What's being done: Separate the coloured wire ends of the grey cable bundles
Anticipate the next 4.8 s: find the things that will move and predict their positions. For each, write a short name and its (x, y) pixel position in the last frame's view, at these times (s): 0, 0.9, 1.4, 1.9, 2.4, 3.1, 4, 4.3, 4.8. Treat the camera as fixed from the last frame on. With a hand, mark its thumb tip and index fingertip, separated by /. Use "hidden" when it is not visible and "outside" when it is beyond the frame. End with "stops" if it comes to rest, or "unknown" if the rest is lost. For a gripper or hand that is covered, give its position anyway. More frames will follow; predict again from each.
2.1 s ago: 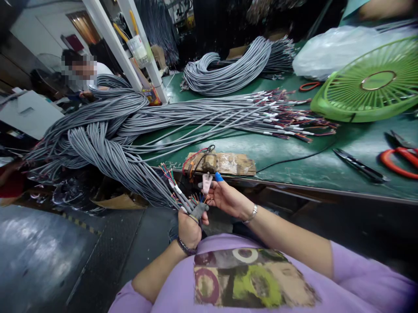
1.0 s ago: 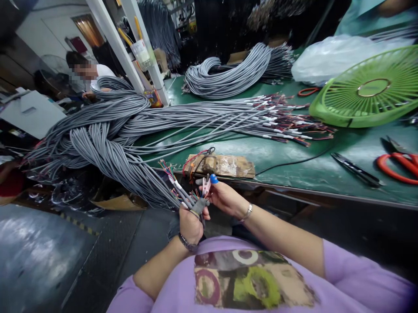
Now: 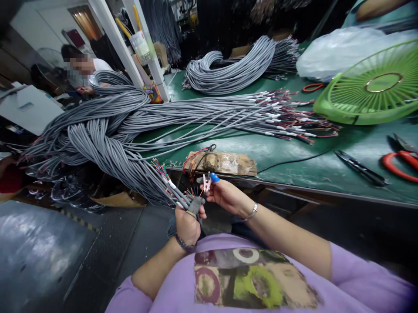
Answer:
bunch of grey cables with coloured wire ends: (180, 198) (187, 196) (187, 202) (184, 204) (182, 207) (184, 196) (193, 201) (202, 205) (182, 211)
left hand: (201, 197)/(200, 203) (206, 196)/(204, 205) (205, 204)/(205, 212) (205, 208)/(204, 208) (206, 213)/(206, 208) (204, 204)/(206, 199) (211, 211)/(214, 208) (220, 223)/(221, 218) (201, 216)/(207, 213)
right hand: (208, 174)/(203, 183) (210, 173)/(204, 185) (207, 202)/(210, 204) (208, 200)/(212, 204) (213, 182)/(211, 193) (209, 171)/(201, 181) (221, 191)/(217, 195) (212, 212)/(209, 209) (210, 212)/(209, 214)

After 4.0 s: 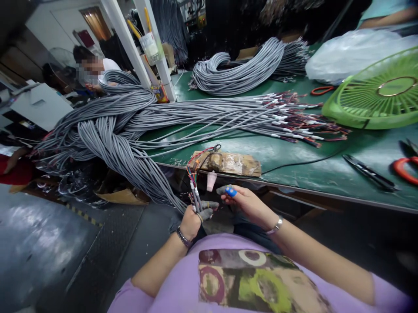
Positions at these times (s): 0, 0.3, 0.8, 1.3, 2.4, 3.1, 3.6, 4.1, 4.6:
bunch of grey cables with coloured wire ends: (197, 199) (206, 203) (186, 208) (197, 201) (189, 201) (193, 203) (192, 201) (192, 201) (190, 196)
left hand: (214, 209)/(217, 207) (223, 221)/(224, 217) (204, 214)/(210, 211) (217, 211)/(221, 207) (206, 206)/(207, 211) (211, 210)/(209, 218) (211, 211)/(208, 221) (209, 208)/(207, 218) (208, 205)/(204, 214)
right hand: (225, 190)/(221, 194) (215, 209)/(213, 207) (213, 210)/(212, 212) (209, 222)/(211, 221) (211, 210)/(216, 210) (208, 207)/(211, 209) (216, 200)/(215, 204) (210, 206)/(214, 208) (218, 195)/(219, 199)

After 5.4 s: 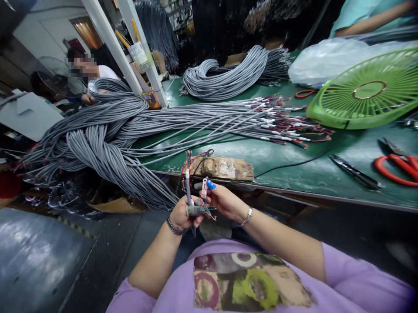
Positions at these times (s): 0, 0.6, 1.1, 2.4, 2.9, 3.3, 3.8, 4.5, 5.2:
bunch of grey cables with coloured wire ends: (189, 190) (193, 190) (194, 189) (191, 188) (191, 189) (189, 200) (198, 208) (194, 209) (206, 218)
left hand: (205, 208)/(205, 213) (206, 208)/(206, 212) (206, 206)/(207, 211) (205, 205)/(206, 209) (205, 207)/(206, 210) (208, 213)/(204, 222) (214, 220)/(208, 228) (210, 220)/(205, 229) (219, 230)/(211, 235)
right hand: (207, 182)/(205, 193) (209, 176)/(202, 188) (208, 176)/(203, 188) (208, 180)/(204, 189) (211, 177)/(203, 190) (210, 181)/(203, 192) (205, 217)/(212, 214) (209, 211)/(212, 213) (213, 203)/(218, 205)

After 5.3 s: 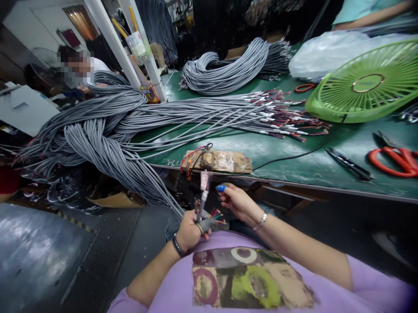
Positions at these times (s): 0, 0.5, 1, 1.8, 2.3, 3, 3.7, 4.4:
bunch of grey cables with coloured wire ends: (202, 207) (187, 198) (190, 198) (180, 188) (182, 185) (186, 185) (187, 182) (189, 192)
left hand: (217, 219)/(209, 226) (205, 208)/(202, 218) (206, 207)/(202, 216) (199, 196)/(197, 202) (201, 194)/(199, 201) (203, 196)/(201, 203) (201, 196)/(199, 200) (207, 205)/(203, 211)
right hand: (216, 189)/(220, 192) (208, 198)/(207, 202) (200, 204)/(207, 205) (214, 176)/(207, 188) (206, 175)/(206, 184) (208, 168)/(202, 180) (206, 171)/(199, 179) (207, 183)/(203, 194)

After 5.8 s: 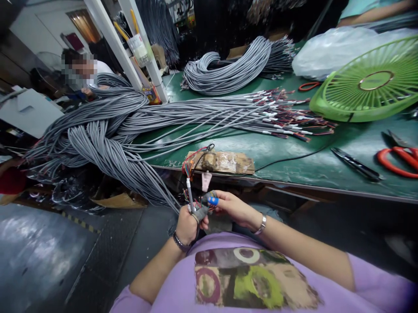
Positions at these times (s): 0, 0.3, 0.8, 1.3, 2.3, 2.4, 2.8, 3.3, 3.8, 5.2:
bunch of grey cables with coloured wire ends: (191, 198) (194, 200) (189, 197) (192, 200) (192, 199) (192, 200) (189, 199) (188, 191) (191, 185) (188, 187)
left hand: (208, 206)/(206, 216) (211, 208)/(208, 219) (207, 205)/(207, 216) (208, 208)/(207, 219) (208, 208)/(207, 218) (208, 207)/(206, 218) (205, 207)/(205, 217) (208, 200)/(207, 208) (210, 195)/(210, 201) (208, 194)/(209, 202)
right hand: (207, 200)/(208, 203) (203, 205)/(206, 206) (207, 201)/(212, 204) (206, 199)/(207, 203) (203, 204)/(207, 205) (203, 204)/(208, 206) (208, 194)/(213, 197) (209, 175)/(204, 186) (210, 170)/(203, 183) (209, 168)/(203, 181)

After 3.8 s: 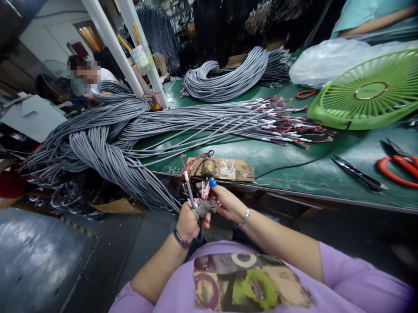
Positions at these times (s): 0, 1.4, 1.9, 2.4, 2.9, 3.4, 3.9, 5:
bunch of grey cables with coloured wire ends: (190, 192) (187, 194) (187, 200) (183, 198) (184, 198) (180, 203) (181, 199) (188, 206)
left hand: (209, 203)/(209, 208) (207, 202)/(208, 210) (208, 207)/(208, 216) (203, 203)/(206, 209) (203, 203)/(205, 210) (201, 206)/(203, 213) (202, 203)/(204, 211) (208, 213)/(208, 221)
right hand: (209, 177)/(203, 190) (208, 175)/(203, 188) (210, 178)/(201, 186) (210, 180)/(202, 189) (208, 177)/(201, 185) (208, 181)/(203, 187) (209, 179)/(202, 189) (206, 207)/(210, 210)

